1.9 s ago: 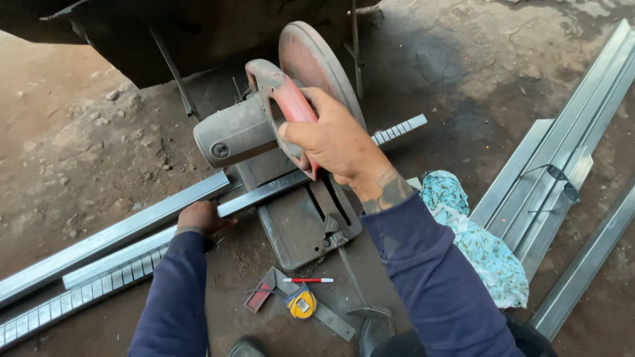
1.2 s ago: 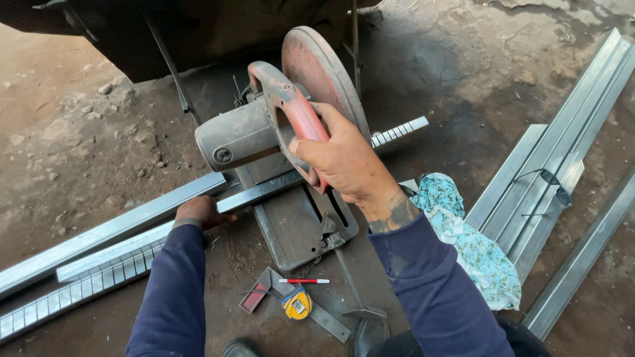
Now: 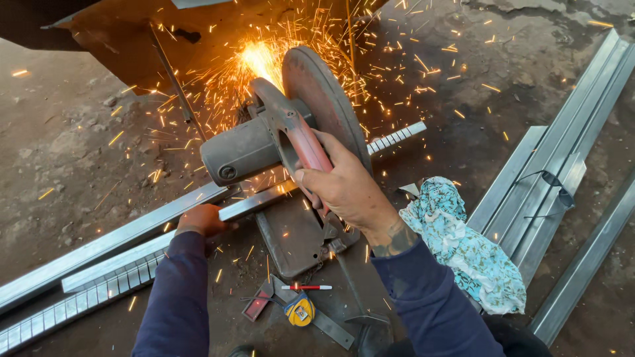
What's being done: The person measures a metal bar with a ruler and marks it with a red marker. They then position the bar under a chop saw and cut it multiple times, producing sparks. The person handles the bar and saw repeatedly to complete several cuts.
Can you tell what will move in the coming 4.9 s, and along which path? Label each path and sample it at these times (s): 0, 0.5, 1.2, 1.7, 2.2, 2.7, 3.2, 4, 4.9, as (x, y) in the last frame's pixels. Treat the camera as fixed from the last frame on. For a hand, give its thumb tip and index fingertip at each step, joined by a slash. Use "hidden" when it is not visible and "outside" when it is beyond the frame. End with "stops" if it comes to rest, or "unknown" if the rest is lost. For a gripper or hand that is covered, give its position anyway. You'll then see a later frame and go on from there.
chop saw with red handle: (288, 138) (291, 144) (278, 123) (275, 120) (276, 123) (277, 127) (281, 132) (286, 138) (290, 145)
right hand: (296, 177)/(301, 135) (301, 184)/(301, 142) (283, 140)/(285, 110) (281, 136)/(283, 105) (282, 141)/(284, 109) (284, 150)/(290, 116) (290, 160)/(296, 124) (292, 172)/(299, 131) (299, 185)/(305, 142)

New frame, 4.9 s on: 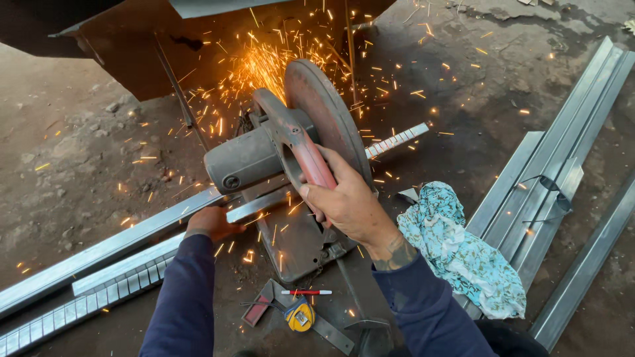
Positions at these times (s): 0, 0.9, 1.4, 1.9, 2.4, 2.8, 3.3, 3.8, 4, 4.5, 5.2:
chop saw with red handle: (292, 149) (277, 131) (283, 136) (287, 140) (287, 144) (289, 147) (278, 129) (276, 130) (276, 129) (278, 133) (283, 137)
left hand: (235, 225)/(225, 222) (246, 226)/(232, 220) (247, 225)/(232, 215) (245, 223)/(235, 217) (246, 224)/(235, 218) (251, 225)/(234, 219) (251, 223)/(236, 211) (254, 222)/(240, 209) (251, 219)/(240, 207) (253, 219)/(241, 212) (253, 220)/(244, 211)
right hand: (301, 188)/(306, 146) (286, 153)/(290, 118) (291, 167)/(296, 130) (292, 175)/(300, 133) (296, 182)/(301, 141) (302, 190)/(306, 147) (285, 148)/(286, 111) (286, 152)/(289, 115) (287, 149)/(287, 113) (291, 161)/(294, 124) (292, 176)/(298, 135)

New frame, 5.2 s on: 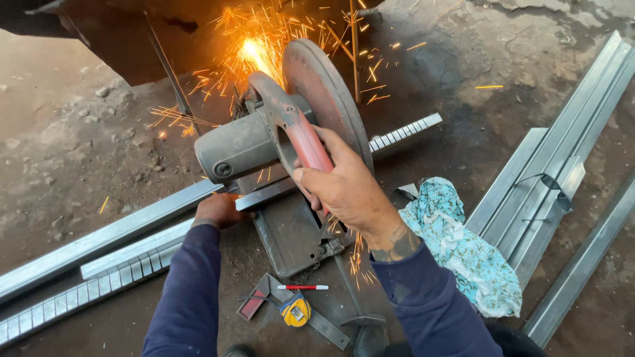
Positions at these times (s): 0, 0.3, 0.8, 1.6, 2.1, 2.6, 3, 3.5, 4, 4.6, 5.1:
chop saw with red handle: (285, 133) (288, 136) (289, 139) (275, 122) (275, 126) (282, 132) (284, 135) (289, 136) (289, 143) (274, 122) (271, 116)
right hand: (294, 175)/(300, 130) (297, 175)/(304, 131) (302, 184)/(307, 138) (284, 140)/(287, 104) (285, 155)/(291, 114) (291, 165)/(298, 123) (292, 175)/(300, 131) (300, 179)/(306, 132) (302, 189)/(308, 141) (283, 142)/(286, 105) (278, 133)/(281, 101)

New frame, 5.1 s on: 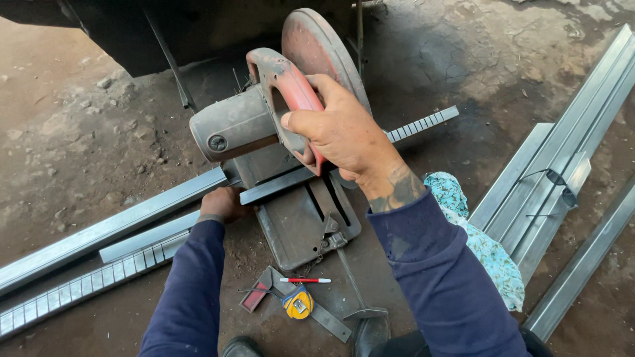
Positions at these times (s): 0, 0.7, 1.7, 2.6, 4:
chop saw with red handle: (281, 105) (284, 115) (292, 124) (297, 133) (283, 112)
right hand: (287, 123)/(290, 90) (297, 143)/(301, 105) (300, 167)/(310, 119) (308, 179)/(313, 133) (295, 143)/(299, 106)

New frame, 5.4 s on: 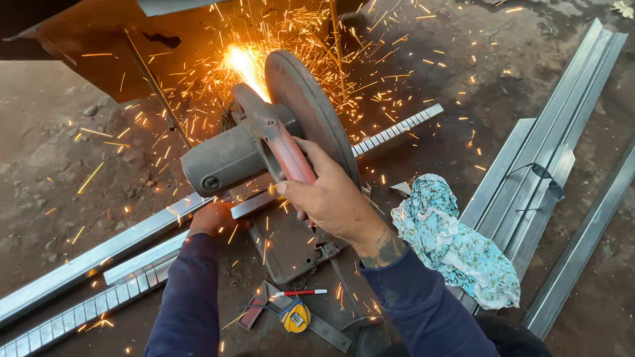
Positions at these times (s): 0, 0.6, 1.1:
chop saw with red handle: (270, 143) (272, 150) (259, 135)
right hand: (280, 187)/(284, 142) (286, 199)/(291, 153) (267, 164)/(269, 124)

